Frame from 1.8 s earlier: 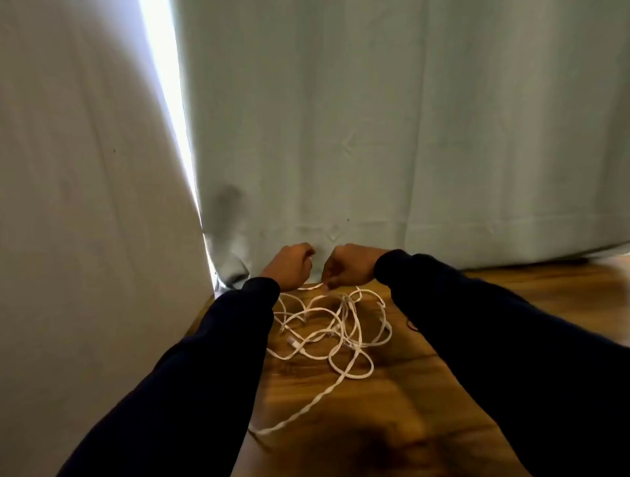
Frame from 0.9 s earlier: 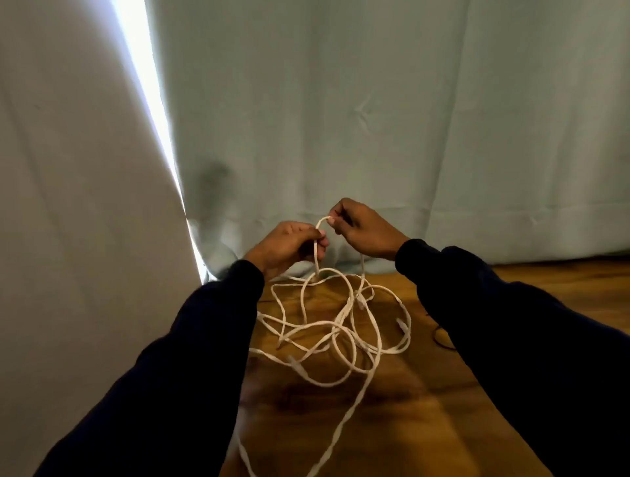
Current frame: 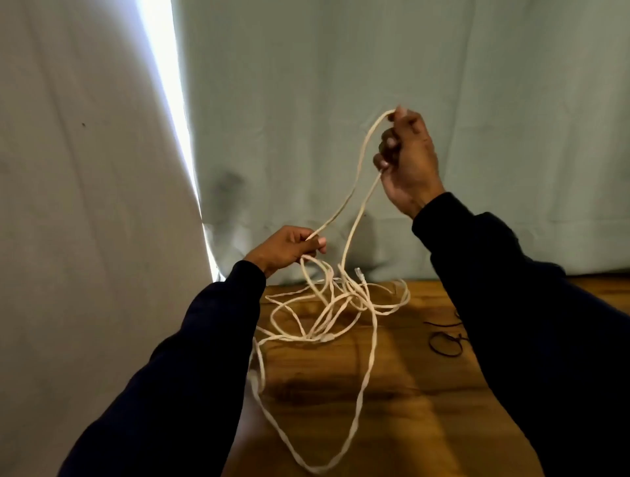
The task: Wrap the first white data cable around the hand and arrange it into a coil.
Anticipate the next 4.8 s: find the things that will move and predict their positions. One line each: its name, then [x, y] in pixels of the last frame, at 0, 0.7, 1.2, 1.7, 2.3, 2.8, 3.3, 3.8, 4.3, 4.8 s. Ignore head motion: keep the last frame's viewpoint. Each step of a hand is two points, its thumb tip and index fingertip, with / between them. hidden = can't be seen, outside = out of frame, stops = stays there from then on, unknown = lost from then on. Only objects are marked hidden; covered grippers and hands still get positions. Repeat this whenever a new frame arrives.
white data cable: [346, 211] [324, 244] [326, 198] [312, 257] [300, 203] [299, 210] [335, 202] [326, 245] [324, 243] [321, 260]
tangle of twisted white cables: [325, 325] [358, 367] [357, 367] [360, 370] [357, 381] [358, 380] [362, 370] [362, 376] [368, 374] [374, 361]
left hand: [323, 237]/[325, 252] [320, 227]/[320, 238] [305, 255]/[306, 262] [312, 251]/[309, 259] [284, 234]/[286, 230] [242, 221]/[236, 222] [254, 224]/[261, 244] [293, 195]/[291, 216] [275, 200]/[289, 207] [285, 188]/[289, 188]
right hand: [395, 114]/[392, 123] [326, 204]/[325, 206] [364, 139]/[358, 140] [319, 236]/[324, 228] [320, 182]/[324, 184] [338, 185]/[342, 190] [360, 157]/[358, 165] [304, 207]/[303, 204] [331, 186]/[318, 183] [314, 221]/[314, 197]

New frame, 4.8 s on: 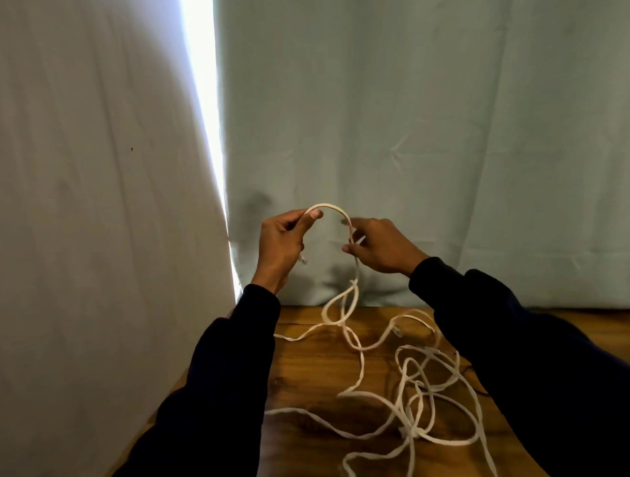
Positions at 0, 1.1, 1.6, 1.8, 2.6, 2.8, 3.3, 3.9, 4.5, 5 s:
white data cable: [349, 285] [408, 318] [416, 308] [427, 322] [405, 292] [409, 288] [407, 293] [370, 263] [368, 274] [392, 258]
left hand: [315, 212]/[318, 211] [379, 214]/[399, 201] [357, 211]/[377, 209] [358, 217]/[373, 223] [407, 226]/[391, 274] [401, 221]/[398, 254] [400, 225]/[373, 262] [393, 233]/[433, 203] [362, 223]/[386, 216] [390, 208]/[400, 285]
right hand: [342, 244]/[342, 220] [372, 269]/[363, 270] [369, 303]/[364, 285] [388, 323]/[369, 287] [400, 207]/[409, 205] [401, 210]/[421, 208] [391, 219]/[403, 219] [367, 274]/[361, 268] [378, 288]/[380, 291] [413, 251]/[407, 239]

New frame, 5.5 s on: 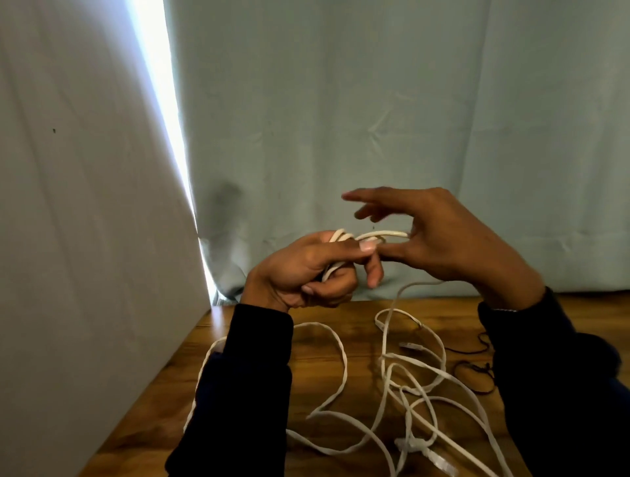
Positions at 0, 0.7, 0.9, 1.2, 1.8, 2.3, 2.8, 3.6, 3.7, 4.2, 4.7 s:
white data cable: [359, 241] [365, 235] [361, 235] [366, 200] [351, 208] [345, 151] [344, 166] [301, 154] [327, 165] [356, 194] [338, 191]
tangle of twisted white cables: [396, 408] [396, 408] [396, 408] [396, 408] [380, 444] [365, 433] [365, 419] [369, 384] [370, 380] [378, 367] [377, 356]
left hand: [377, 248]/[380, 288] [353, 230]/[368, 253] [337, 208]/[359, 223] [305, 191]/[323, 198] [297, 135]/[318, 144] [281, 117]/[310, 131] [324, 166]/[340, 194] [268, 139]/[294, 143] [295, 155]/[318, 165] [330, 196]/[347, 211] [307, 179]/[326, 196]
right hand: [360, 245]/[343, 198] [378, 226]/[378, 222] [348, 269]/[340, 253] [361, 205]/[343, 227] [360, 283]/[378, 299] [377, 144]/[368, 152] [344, 128]/[337, 120] [367, 187]/[356, 181] [371, 179]/[360, 171] [371, 195]/[380, 176] [385, 261]/[382, 268]

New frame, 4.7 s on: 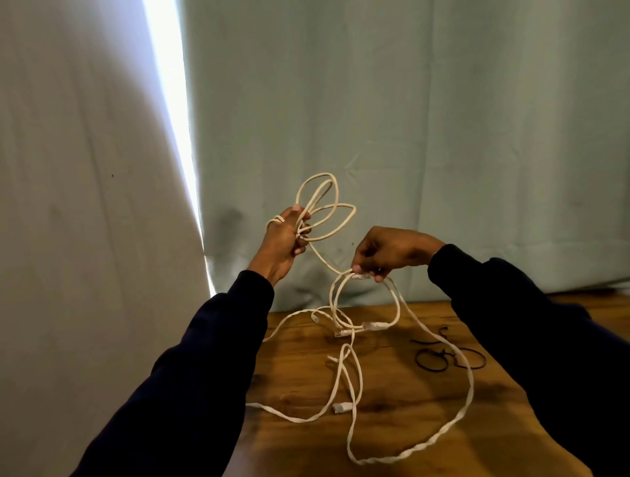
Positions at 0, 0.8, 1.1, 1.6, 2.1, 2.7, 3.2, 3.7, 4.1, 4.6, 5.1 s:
white data cable: [320, 216] [317, 218] [333, 242] [346, 261] [356, 233] [314, 253] [310, 250] [309, 242] [333, 258] [341, 248] [333, 239]
tangle of twisted white cables: [354, 344] [344, 359] stops
left hand: [297, 207]/[311, 220] [288, 197]/[308, 204] [281, 192]/[302, 204] [307, 195]/[309, 224] [308, 204]/[313, 236] [322, 231]/[348, 219] [311, 225]/[300, 207] [321, 226]/[314, 213] [317, 218]/[353, 273] [339, 219]/[358, 264] [332, 220]/[353, 241]
right hand: [356, 267]/[354, 273] [338, 254]/[341, 241] [360, 238]/[357, 236] [363, 215]/[363, 217] [337, 190]/[328, 197] [326, 264]/[316, 267] [330, 288]/[332, 281] [341, 272]/[313, 252] [345, 233]/[331, 227] [347, 227]/[338, 217] [343, 266]/[336, 234]

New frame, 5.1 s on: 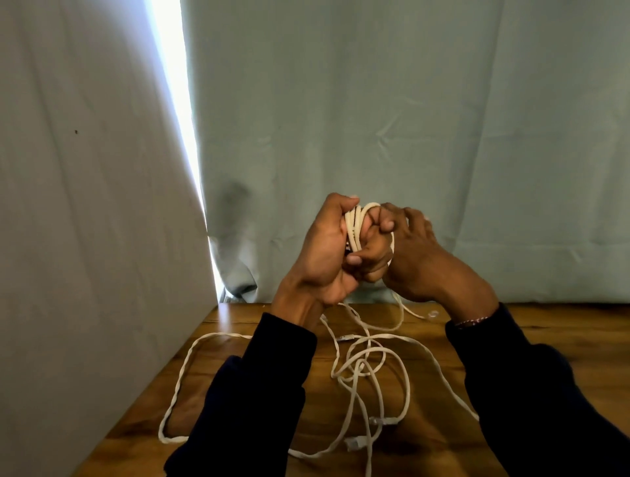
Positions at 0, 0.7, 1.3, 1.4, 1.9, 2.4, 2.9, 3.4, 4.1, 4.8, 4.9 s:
white data cable: [359, 226] [304, 218] [342, 233] [344, 243] [358, 234] [319, 223] [331, 250] [356, 248] [344, 232] [341, 239] [357, 261]
left hand: [359, 201]/[389, 232] [301, 189]/[321, 179] [342, 196]/[369, 242] [337, 196]/[374, 258] [355, 181]/[384, 266] [330, 196]/[345, 181] [318, 190]/[368, 214] [318, 186]/[404, 271] [340, 187]/[384, 196] [356, 210]/[374, 226] [354, 217]/[388, 245]
right hand: [369, 262]/[362, 219] [352, 266]/[327, 252] [353, 231]/[341, 202] [356, 227]/[345, 201] [384, 212]/[359, 191] [348, 267]/[347, 271] [348, 259]/[324, 235] [389, 214]/[388, 198] [359, 240]/[348, 251] [357, 288]/[340, 284] [365, 266]/[345, 244]

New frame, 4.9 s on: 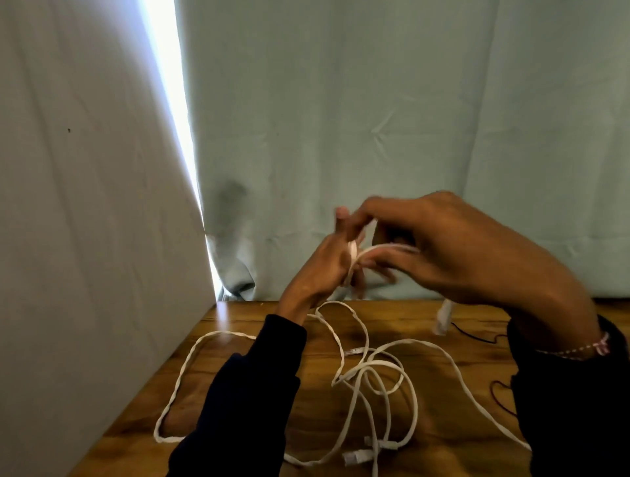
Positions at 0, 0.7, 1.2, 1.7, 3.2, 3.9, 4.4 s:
white data cable: [352, 256] [354, 234] [331, 228] [321, 220] [361, 233] [362, 259] [371, 256]
left hand: [349, 212]/[384, 240] [372, 201]/[414, 217] [335, 191]/[351, 180] [317, 179]/[332, 171] [378, 213]/[379, 230] [358, 231]/[364, 241] [362, 219]/[364, 243]
right hand: [360, 260]/[339, 239] [375, 228]/[368, 225] [357, 242]/[365, 214] [336, 245]/[338, 231] [386, 181]/[382, 237] [371, 189]/[366, 213] [364, 210]/[354, 223]

